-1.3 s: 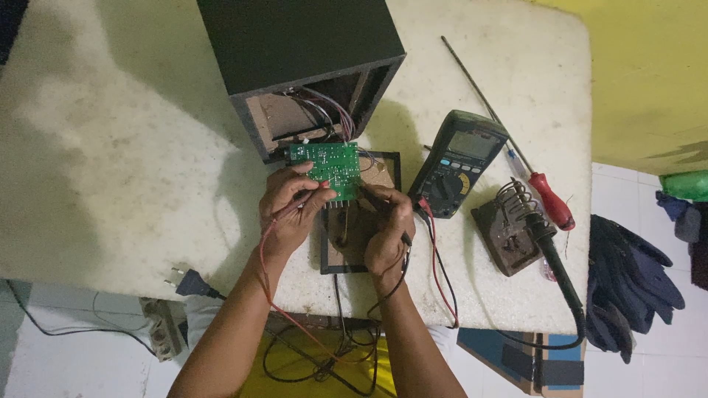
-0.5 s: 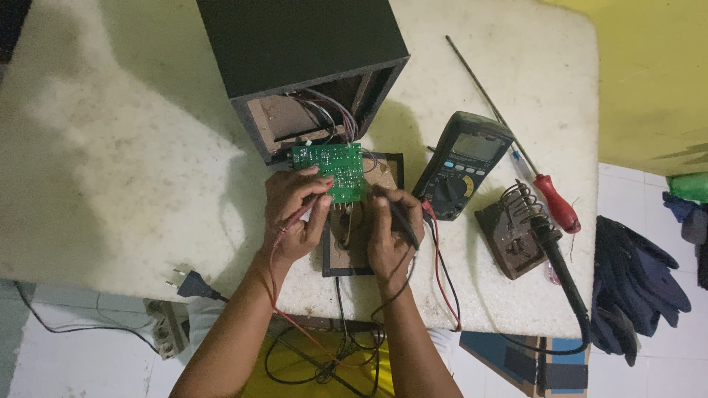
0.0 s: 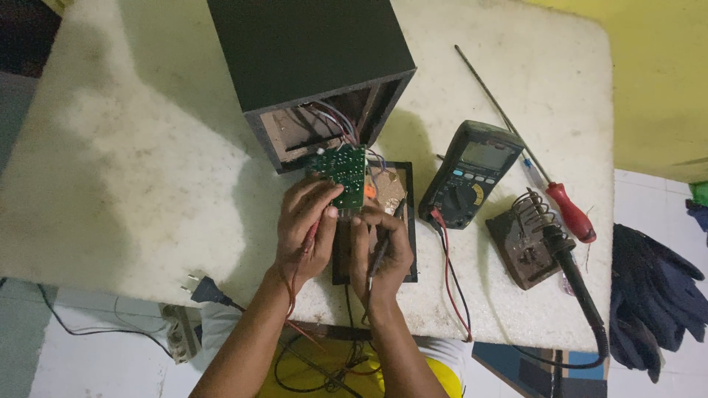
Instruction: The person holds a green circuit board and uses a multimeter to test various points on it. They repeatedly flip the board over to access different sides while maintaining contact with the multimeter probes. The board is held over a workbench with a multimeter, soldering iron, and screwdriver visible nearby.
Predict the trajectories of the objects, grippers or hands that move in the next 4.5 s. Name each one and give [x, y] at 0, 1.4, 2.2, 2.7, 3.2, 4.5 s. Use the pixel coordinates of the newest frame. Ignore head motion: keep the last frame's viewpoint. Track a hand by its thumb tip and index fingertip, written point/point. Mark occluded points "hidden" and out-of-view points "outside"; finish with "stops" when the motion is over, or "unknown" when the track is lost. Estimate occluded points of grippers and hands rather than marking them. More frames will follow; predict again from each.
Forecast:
green circuit board: [342, 178] [325, 183] [338, 189] [324, 186] [330, 189] [330, 183]
red multimeter probe: [312, 231] hidden hidden hidden hidden [323, 242]
black multimeter probe: [379, 252] [353, 224] [355, 226] [355, 221] [354, 222] [370, 227]
left hand: [330, 207]/[341, 185] [282, 189]/[313, 181] [307, 197]/[337, 178] [269, 189]/[298, 173] [286, 180]/[314, 185] [344, 218]/[343, 202]
right hand: [359, 219]/[364, 218] [310, 241]/[325, 204] [311, 237]/[324, 209] [311, 237]/[324, 208] [310, 238]/[323, 208] [352, 210]/[354, 198]

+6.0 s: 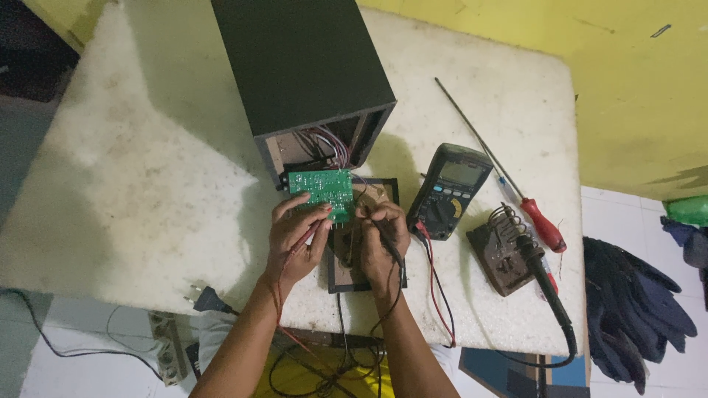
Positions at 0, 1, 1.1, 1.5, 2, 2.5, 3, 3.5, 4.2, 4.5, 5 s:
right hand: [370, 219]/[378, 220] [362, 219]/[363, 217] stops

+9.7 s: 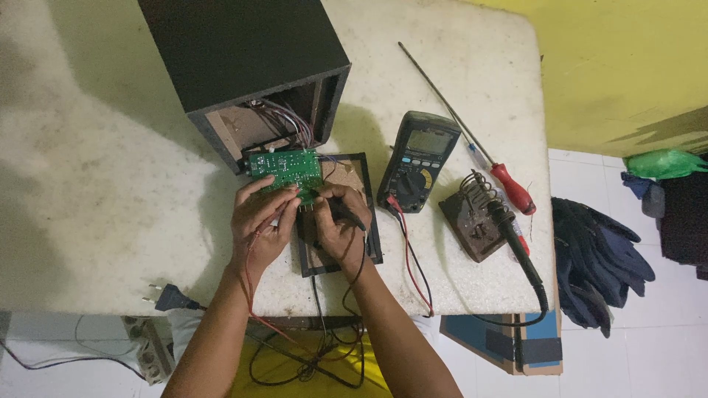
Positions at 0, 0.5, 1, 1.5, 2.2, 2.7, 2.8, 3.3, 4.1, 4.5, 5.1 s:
red multimeter probe: [271, 218] [270, 218] [277, 184] [282, 172] [284, 170] [284, 170] [284, 170] [283, 170] [274, 174] stops
left hand: [300, 201]/[296, 195] [299, 201]/[296, 195] [297, 179]/[296, 178] [305, 173]/[300, 177] [304, 174]/[299, 178] [305, 177]/[297, 180] stops

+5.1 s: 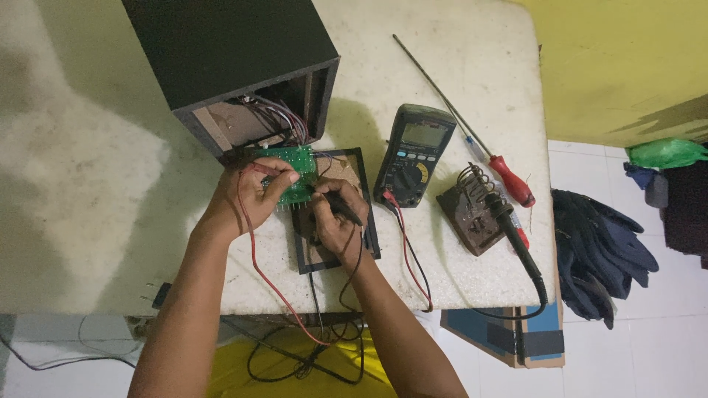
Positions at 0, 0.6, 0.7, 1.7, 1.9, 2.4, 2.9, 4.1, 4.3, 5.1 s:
red multimeter probe: [270, 170] [269, 170] [269, 169] [265, 172] [266, 171] [266, 171] [265, 170] [265, 170] [266, 170] [234, 204]
left hand: [295, 176]/[292, 176] [294, 174]/[291, 177] [295, 175]/[291, 177] [287, 173]/[288, 179] [292, 174]/[289, 179] [292, 177]/[289, 175] [293, 176]/[290, 175] [292, 176]/[290, 176] [295, 175]/[290, 172] [260, 177]/[269, 165]

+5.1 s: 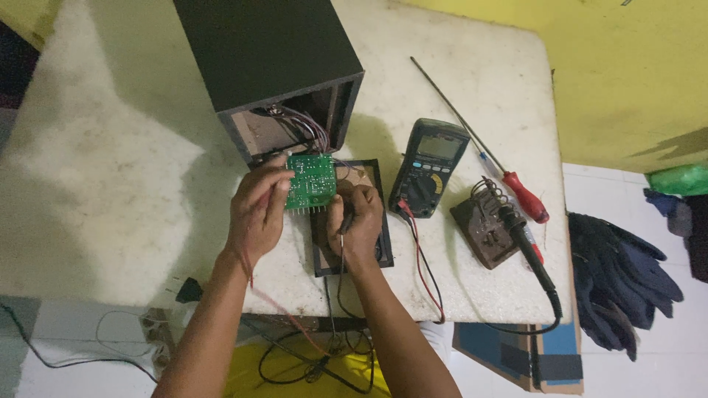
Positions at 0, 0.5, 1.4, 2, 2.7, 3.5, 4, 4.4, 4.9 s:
green circuit board: [309, 180] [299, 184] [306, 174] [305, 188] [304, 190] stops
red multimeter probe: [259, 205] [299, 220] [296, 212] [246, 198] [246, 202] [241, 199] stops
black multimeter probe: [346, 219] [354, 225] [360, 228] [355, 228] stops
left hand: [284, 180]/[293, 171] [315, 222]/[308, 192] [320, 203]/[308, 171] [276, 181]/[289, 198] [269, 176]/[281, 198] [276, 185]/[292, 197] [277, 187]/[293, 201] [276, 185]/[288, 199] [276, 187]/[286, 204]
right hand: [339, 193]/[337, 195] [340, 200]/[332, 198] [345, 201]/[336, 184] stops

